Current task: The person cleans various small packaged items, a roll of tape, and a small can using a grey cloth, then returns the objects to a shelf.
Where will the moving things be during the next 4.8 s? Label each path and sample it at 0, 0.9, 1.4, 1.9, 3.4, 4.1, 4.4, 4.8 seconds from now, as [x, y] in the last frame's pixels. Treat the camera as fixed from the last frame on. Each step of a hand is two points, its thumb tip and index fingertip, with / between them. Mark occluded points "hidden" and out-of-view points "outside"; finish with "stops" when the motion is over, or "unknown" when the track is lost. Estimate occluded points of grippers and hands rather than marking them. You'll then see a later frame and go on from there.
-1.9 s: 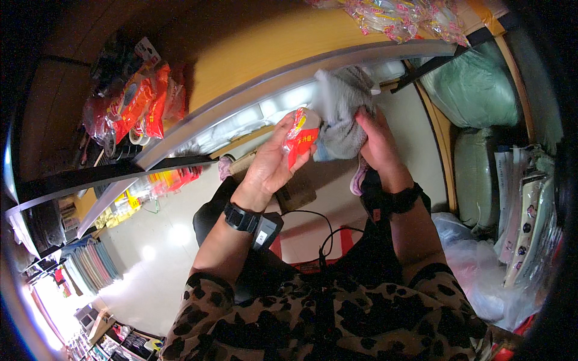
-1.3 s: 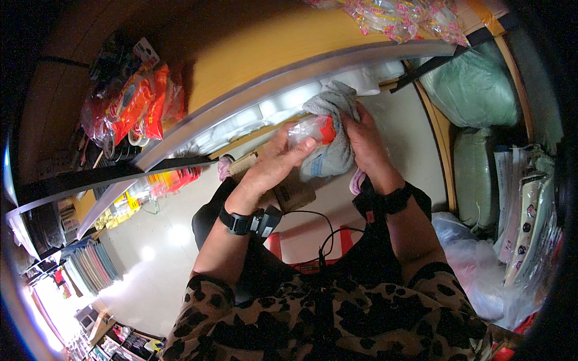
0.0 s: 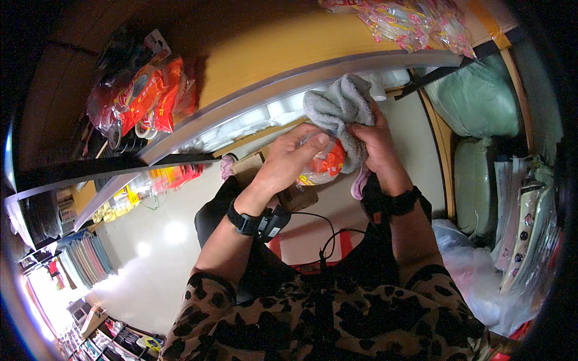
tape roll in orange and clear packet: [322, 159] [312, 142] [318, 143] [329, 128] [330, 126] [334, 124] [321, 127] [319, 129]
grey cloth: [343, 115] [344, 129] [342, 160] [345, 153] [342, 155] [344, 153] [347, 151] [325, 168]
left hand: [326, 137]/[326, 139] [286, 112]/[311, 119] [315, 134]/[315, 125] [324, 147]/[323, 133] [312, 144]/[313, 137] [308, 134]/[311, 133] [280, 117]/[286, 119] [280, 118]/[289, 119]
right hand: [349, 123]/[351, 90] [357, 121]/[362, 92] [346, 123]/[326, 118] [358, 112]/[339, 117] [356, 112]/[341, 118] [362, 108]/[345, 115] [356, 111]/[339, 116] [339, 131]/[319, 125]

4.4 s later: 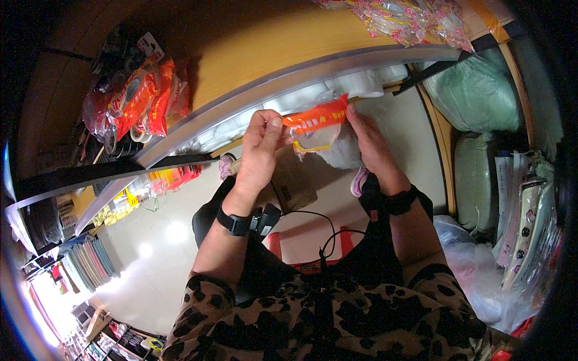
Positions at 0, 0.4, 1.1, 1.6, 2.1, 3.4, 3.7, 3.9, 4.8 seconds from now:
grey cloth: [343, 150] [321, 167] [337, 160] [333, 158] [330, 158] stops
left hand: [274, 117]/[280, 119] [274, 119]/[283, 119] [300, 129]/[308, 124] [298, 129]/[303, 118] [308, 140]/[298, 128] [293, 132]/[289, 129] [293, 132]/[291, 128] [295, 132]/[292, 127] [302, 135]/[298, 127]
right hand: [351, 108]/[334, 114] [334, 130]/[314, 124] [331, 133]/[325, 125] [335, 137]/[332, 140] [334, 129]/[330, 134] [326, 134]/[325, 132] [329, 128]/[326, 136] [333, 124]/[325, 131] [326, 130]/[324, 133]

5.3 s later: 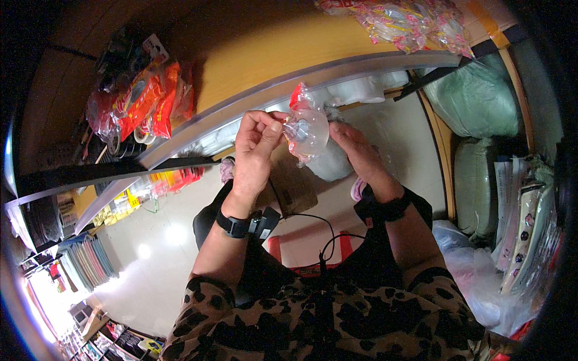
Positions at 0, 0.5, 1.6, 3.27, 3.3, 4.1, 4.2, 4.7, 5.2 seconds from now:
tape roll in orange and clear packet: [306, 127] [309, 135] [315, 128] [323, 136] [324, 134] [323, 125] [325, 124] [325, 130] [326, 135]
grey cloth: [331, 161] [317, 173] [333, 168] [323, 170] [323, 169] [325, 161] [326, 160] [325, 164] [338, 163]
left hand: [273, 123]/[274, 122] [270, 123]/[272, 121] [287, 125]/[287, 107] [299, 139]/[302, 137] [301, 140]/[304, 138] [296, 136]/[293, 134] [299, 137]/[296, 133] [307, 150]/[306, 140] [301, 142]/[306, 130]
right hand: [333, 126]/[321, 135] [324, 142]/[311, 131] [336, 138]/[330, 149] [345, 133]/[326, 112] [346, 133]/[327, 112] [347, 122]/[332, 103] [350, 120]/[334, 102] [355, 118]/[328, 109] [354, 117]/[339, 118]

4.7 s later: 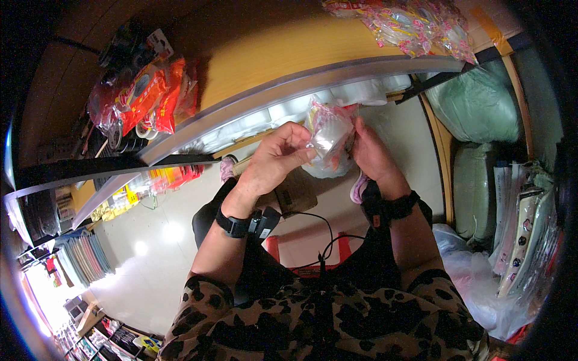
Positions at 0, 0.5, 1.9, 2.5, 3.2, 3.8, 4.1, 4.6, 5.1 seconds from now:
tape roll in orange and clear packet: [331, 130] [331, 135] [316, 140] [310, 134] [299, 121] [311, 119] [318, 125] [322, 131] [319, 132]
grey cloth: [329, 164] [341, 164] [331, 177] [333, 175] [331, 170] [334, 164] [332, 169] [339, 168] [334, 169]
left hand: [312, 149]/[311, 140] [306, 141]/[311, 130] [314, 149]/[313, 133] [304, 136]/[308, 114] [289, 126]/[292, 104] [290, 131]/[294, 105] [287, 124]/[291, 114] [286, 124]/[289, 125] [302, 134]/[307, 124]
right hand: [361, 120]/[333, 110] [359, 118]/[344, 119] [332, 145]/[327, 130] [336, 147]/[336, 149] [337, 147]/[331, 147] [351, 130]/[343, 131] [349, 138]/[339, 131] [356, 130]/[346, 121] [351, 133]/[342, 129]

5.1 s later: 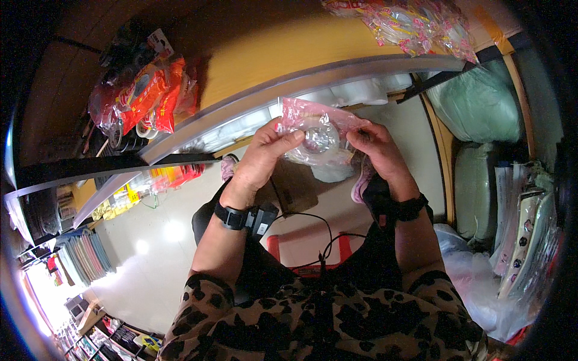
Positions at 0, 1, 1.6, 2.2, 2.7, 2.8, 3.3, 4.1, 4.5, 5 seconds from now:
tape roll in orange and clear packet: [318, 132] [315, 120] [302, 112] [298, 115] [318, 134] [323, 140] [316, 135] [288, 138] [307, 134] [307, 132]
grey cloth: [333, 169] [338, 157] [335, 156] [358, 138] [339, 139] [352, 155] [350, 161] [362, 144] [329, 157] [327, 161]
left hand: [301, 134]/[306, 123] [284, 124]/[293, 111] [273, 119]/[284, 105] [296, 121]/[305, 107] [295, 127]/[311, 119] [292, 127]/[313, 117] [289, 117]/[304, 117] [283, 121]/[310, 116] [285, 123]/[314, 116] [283, 117]/[310, 115]
right hand: [351, 132]/[341, 129] [365, 128]/[358, 129] [354, 135]/[357, 139] [370, 135]/[366, 101] [357, 109]/[355, 97] [358, 112]/[356, 100] [345, 139]/[339, 122] [355, 132]/[341, 109] [325, 136]/[329, 107] [327, 132]/[335, 107]

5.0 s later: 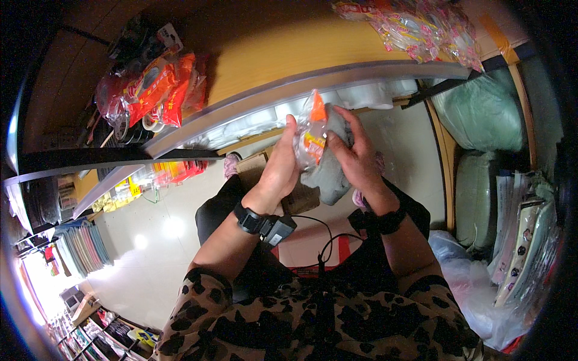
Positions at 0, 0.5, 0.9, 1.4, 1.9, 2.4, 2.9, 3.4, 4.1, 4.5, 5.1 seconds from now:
tape roll in orange and clear packet: [312, 133] [305, 119] [317, 135] [303, 114] [303, 111] [298, 103] [310, 107] [323, 115] [342, 107] [326, 65] [249, 65]
grey cloth: [331, 162] [339, 158] [337, 178] [342, 161] [342, 168] [336, 156] [329, 167] [325, 171] [325, 168] [314, 149] [302, 158]
left hand: [289, 116]/[316, 116] [278, 114]/[305, 111] [298, 125]/[311, 118] [282, 112]/[295, 103] [287, 110]/[292, 102] [290, 115]/[287, 97] [300, 119]/[284, 97] [309, 123]/[306, 102] [339, 175]/[329, 123] [309, 150]/[308, 112] [301, 154]/[301, 124]
right hand: [333, 133]/[341, 109] [343, 129]/[350, 103] [345, 134]/[336, 130] [354, 127]/[339, 128] [347, 138]/[345, 142] [356, 123]/[345, 104] [327, 143]/[322, 129] [378, 135]/[342, 123] [359, 120]/[348, 109] [332, 59]/[325, 46] [249, 55]/[260, 43]

